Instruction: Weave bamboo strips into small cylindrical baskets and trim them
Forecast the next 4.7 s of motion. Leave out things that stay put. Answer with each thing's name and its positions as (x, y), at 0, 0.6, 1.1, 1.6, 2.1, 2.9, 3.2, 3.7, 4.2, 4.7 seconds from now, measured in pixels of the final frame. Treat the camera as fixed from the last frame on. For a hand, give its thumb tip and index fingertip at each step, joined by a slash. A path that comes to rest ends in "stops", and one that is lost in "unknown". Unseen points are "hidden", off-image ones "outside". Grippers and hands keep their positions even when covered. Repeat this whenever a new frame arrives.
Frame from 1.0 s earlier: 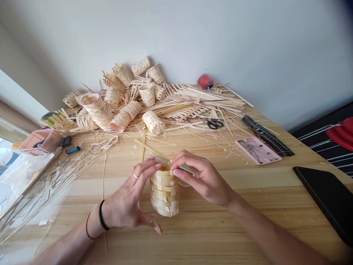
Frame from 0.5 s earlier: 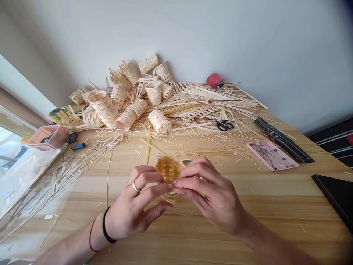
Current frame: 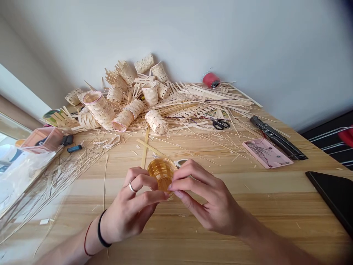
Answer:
small woven bamboo basket: (162, 177) (162, 177) (161, 176) (157, 173) (164, 179) (164, 179) (164, 179) (163, 180) (166, 184) (169, 188)
left hand: (152, 193)/(167, 197) (150, 193)/(168, 199) (151, 191)/(169, 199) (149, 185)/(159, 183) (150, 186)/(157, 184) (152, 184)/(153, 190) (152, 182)/(152, 189) (153, 186)/(156, 191) (159, 202)/(164, 204) (161, 207)/(169, 207)
right hand: (177, 188)/(170, 193) (177, 188)/(172, 194) (175, 187)/(169, 193) (175, 183)/(168, 169) (166, 189)/(162, 157) (164, 189)/(160, 158) (165, 188)/(160, 158) (164, 192)/(160, 161) (170, 200)/(160, 161) (173, 213)/(165, 168)

